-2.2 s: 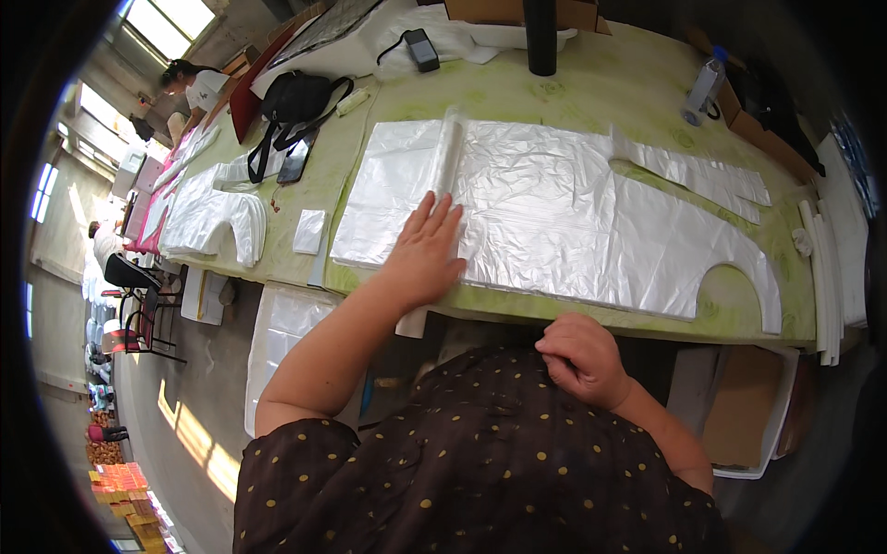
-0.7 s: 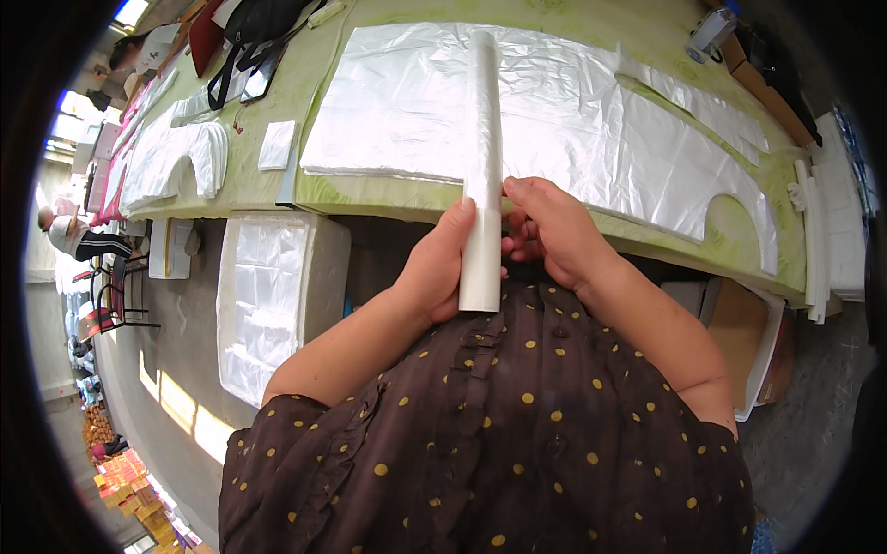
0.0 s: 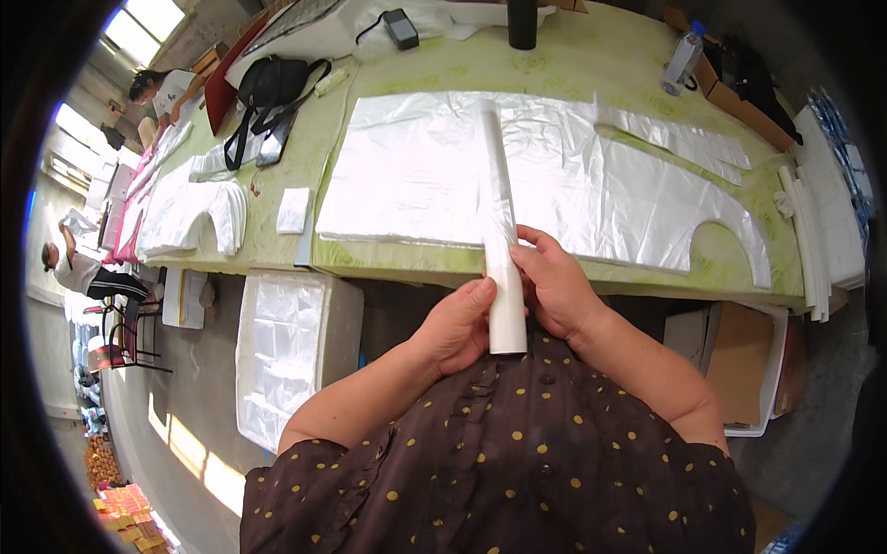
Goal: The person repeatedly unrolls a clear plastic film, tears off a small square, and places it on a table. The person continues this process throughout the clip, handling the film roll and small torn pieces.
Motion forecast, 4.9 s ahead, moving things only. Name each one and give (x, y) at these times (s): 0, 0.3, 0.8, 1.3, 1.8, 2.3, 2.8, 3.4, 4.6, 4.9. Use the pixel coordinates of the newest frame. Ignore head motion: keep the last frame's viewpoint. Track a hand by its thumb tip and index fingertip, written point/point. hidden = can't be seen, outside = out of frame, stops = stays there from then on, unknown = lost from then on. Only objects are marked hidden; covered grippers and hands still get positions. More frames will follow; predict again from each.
white rolling tube: (499, 226) (563, 206) (590, 238) (587, 233) (619, 324) (667, 251) (641, 152) (660, 167) stops
translucent white plastic bag: (496, 201) (551, 177) (573, 208) (569, 209) (565, 212) (569, 200) (573, 215) (577, 225) (580, 202) (577, 219)
left hand: (490, 276)/(520, 284) (515, 225)/(510, 205) (514, 120)/(503, 112) (524, 128)/(521, 133) (522, 129)/(516, 127) (563, 295)/(602, 234) (540, 281)/(588, 267) (552, 306)/(594, 276) (555, 243)/(552, 191) (578, 243)/(577, 183)
right hand: (515, 248)/(506, 238) (577, 233)/(573, 212) (609, 287)/(607, 256) (601, 296)/(608, 255) (655, 455)/(657, 428) (690, 349)/(697, 315) (668, 196)/(677, 170) (629, 253)/(628, 208) (587, 218)/(587, 223) (585, 208)/(588, 217)

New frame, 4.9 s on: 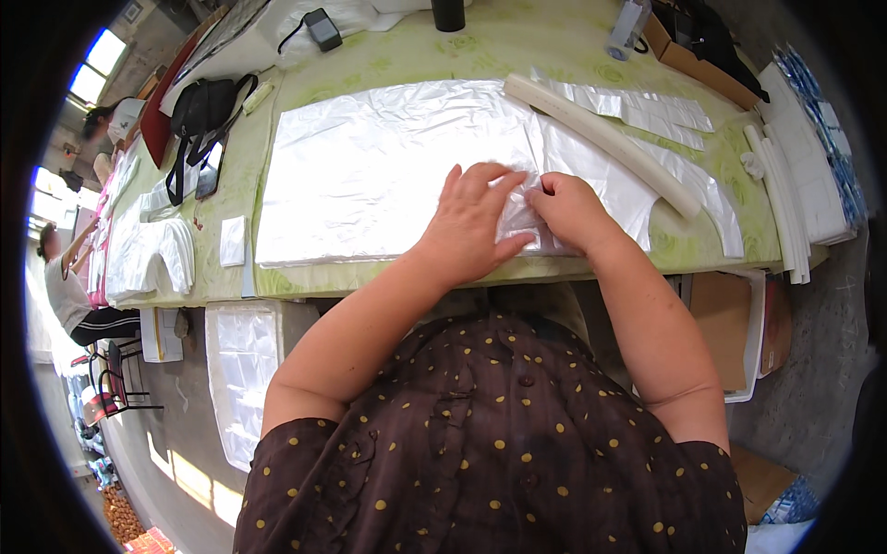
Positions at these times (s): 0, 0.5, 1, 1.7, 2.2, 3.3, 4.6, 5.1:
translucent white plastic bag: (518, 208) (535, 237) (533, 237) (541, 201) (547, 209) (473, 296) (240, 232) (231, 236)
left hand: (521, 234)/(513, 170) (514, 289)/(542, 228) (505, 242)/(528, 214) (507, 203)/(500, 173) (540, 234)/(550, 189) (459, 264)/(471, 256) (250, 229)/(236, 216) (245, 217)/(218, 200)
right hand: (527, 195)/(532, 202) (555, 263)/(561, 234) (563, 255)/(557, 229) (559, 216)/(562, 221) (558, 223)/(562, 176) (490, 273)/(491, 250) (487, 259)/(487, 249) (640, 178)/(642, 144)

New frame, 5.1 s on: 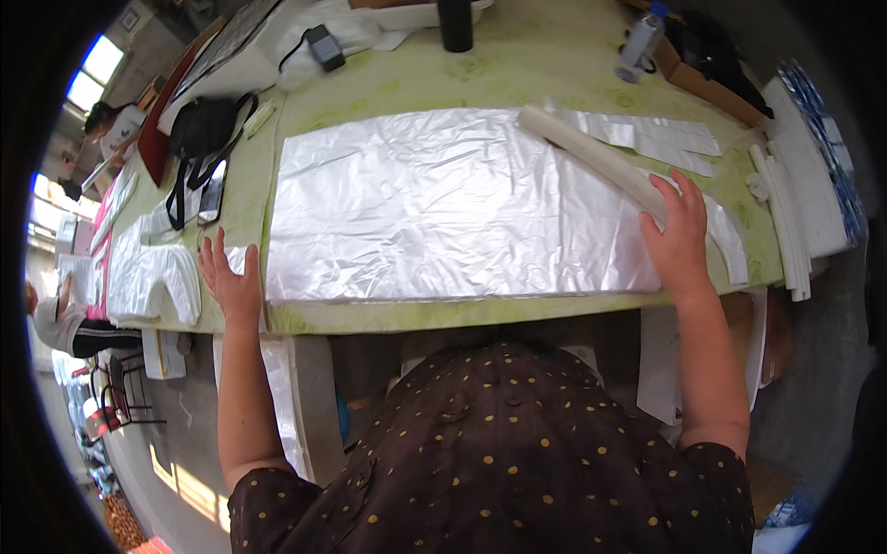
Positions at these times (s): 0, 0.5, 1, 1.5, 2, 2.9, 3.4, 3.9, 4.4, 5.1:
white rolling tube: (613, 166) (552, 234) (544, 237) (547, 238) (566, 212) stops
left hand: (253, 247)/(224, 228) (556, 264)/(562, 212) (558, 271)/(564, 230) (555, 270)/(561, 229) (621, 274)/(620, 256) (621, 255)/(614, 252) (616, 266)/(612, 255) (615, 242)/(604, 237) (668, 197)/(654, 187) (384, 193)/(364, 167)
right hand: (655, 214)/(658, 181) (563, 310)/(583, 251) (628, 173)/(635, 151) (667, 231)/(673, 208) (647, 325)/(651, 317) (647, 294)/(652, 283) (634, 312)/(637, 304) (635, 252)/(637, 228) (647, 221)/(652, 184) (708, 205)/(719, 196)

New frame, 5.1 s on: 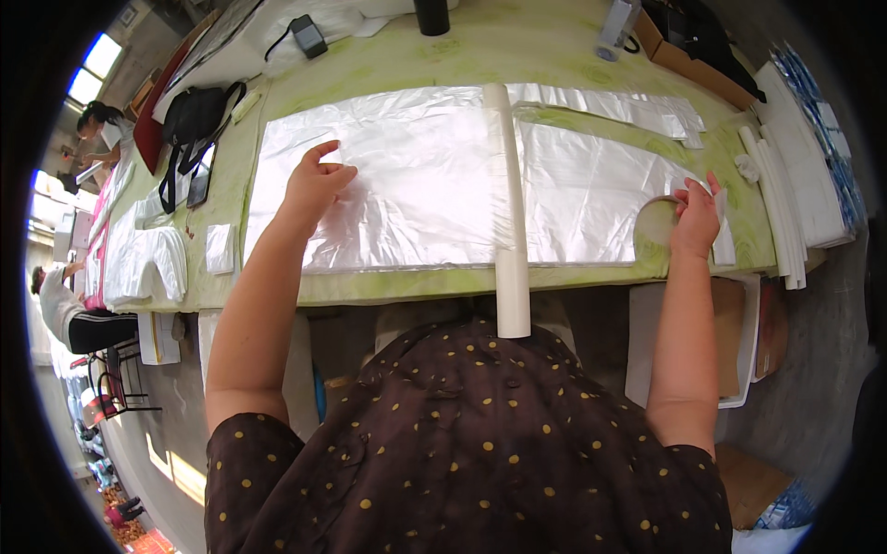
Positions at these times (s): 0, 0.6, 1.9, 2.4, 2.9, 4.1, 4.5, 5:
white rolling tube: (509, 208) (509, 208) (462, 212) (461, 211) (460, 207) (384, 212) (321, 210) (269, 214)
translucent white plastic bag: (478, 180) (459, 164) (503, 174) (438, 164) (387, 183) (331, 175) (301, 181) (270, 181)
left hand: (353, 170)/(337, 147) (470, 227)/(471, 191) (462, 218)/(467, 190) (456, 214)/(463, 186) (387, 191)/(384, 171) (372, 220)/(375, 199) (311, 234)/(317, 189) (288, 213)/(248, 182)
right hand: (691, 181)/(704, 173) (590, 233)/(593, 201) (669, 144)/(689, 140) (583, 188)/(601, 153) (415, 267)/(397, 212) (393, 315)/(383, 311) (443, 328)/(435, 320) (463, 328)/(455, 320)

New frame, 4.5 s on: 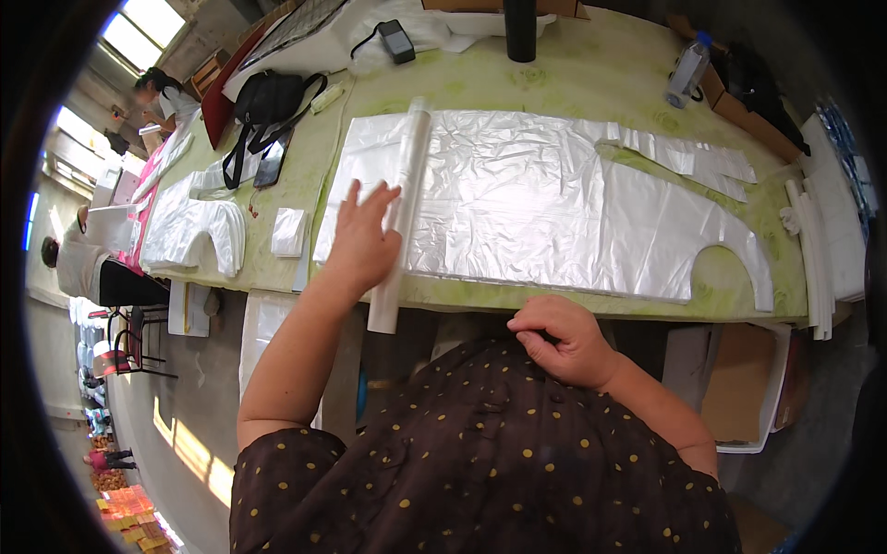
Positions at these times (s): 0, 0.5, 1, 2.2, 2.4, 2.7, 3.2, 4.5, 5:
white rolling tube: (401, 212) (343, 208) (364, 196) (537, 238) (544, 251) (551, 250) (595, 315) (616, 160) (616, 160)
translucent white plastic bag: (388, 180) (350, 175) (360, 168) (523, 215) (530, 230) (536, 226) (523, 219) (526, 234) (529, 220)
left hand: (392, 233)/(404, 190) (366, 209)/(328, 171) (356, 182)/(374, 196) (472, 151)/(436, 128) (476, 153)/(465, 139) (475, 150)/(475, 153) (459, 151)/(454, 147) (515, 319)/(548, 297) (508, 267)/(491, 200)
right hand: (519, 341)/(514, 332) (535, 344)/(530, 335) (537, 338)/(531, 325) (574, 358)/(579, 290) (588, 371)/(591, 304) (590, 366)/(595, 296) (663, 451)/(665, 411) (611, 273)/(606, 224) (539, 251)/(544, 255)

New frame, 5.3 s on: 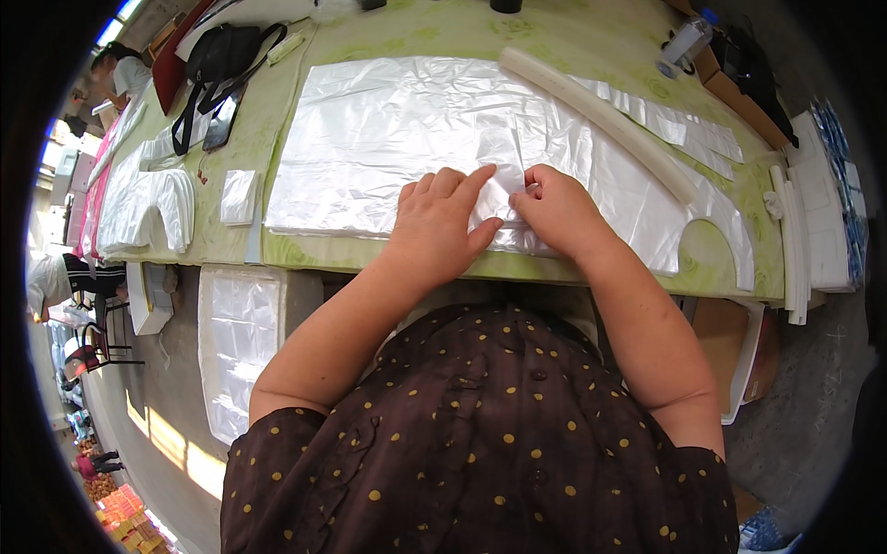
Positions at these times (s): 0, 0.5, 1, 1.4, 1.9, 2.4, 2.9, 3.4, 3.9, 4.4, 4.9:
white rolling tube: (604, 119) (604, 119) (604, 119) (604, 119) (604, 119) (604, 119) (604, 119) (604, 119) (604, 119) (613, 123) (594, 204)
translucent white plastic bag: (499, 187) (513, 224) (517, 227) (514, 195) (513, 192) (486, 289) (493, 286) (239, 190) stops
left hand: (492, 230)/(485, 160) (486, 266)/(513, 214) (483, 228)/(491, 201) (489, 202)/(475, 167) (507, 234)/(513, 187) (482, 268)/(493, 265) (475, 278)/(475, 256) (230, 185)/(236, 165) (257, 184)/(239, 167) (283, 167)/(258, 125) (602, 254)/(620, 211)
right hand: (514, 200)/(522, 191) (530, 267)/(539, 228) (545, 239)/(533, 209) (537, 204)/(546, 167) (531, 204)/(529, 160) (511, 284)/(506, 241) (510, 255)/(511, 234) (507, 263)/(503, 246) (510, 266)/(506, 251) (672, 183)/(677, 151) (586, 312)/(614, 262)

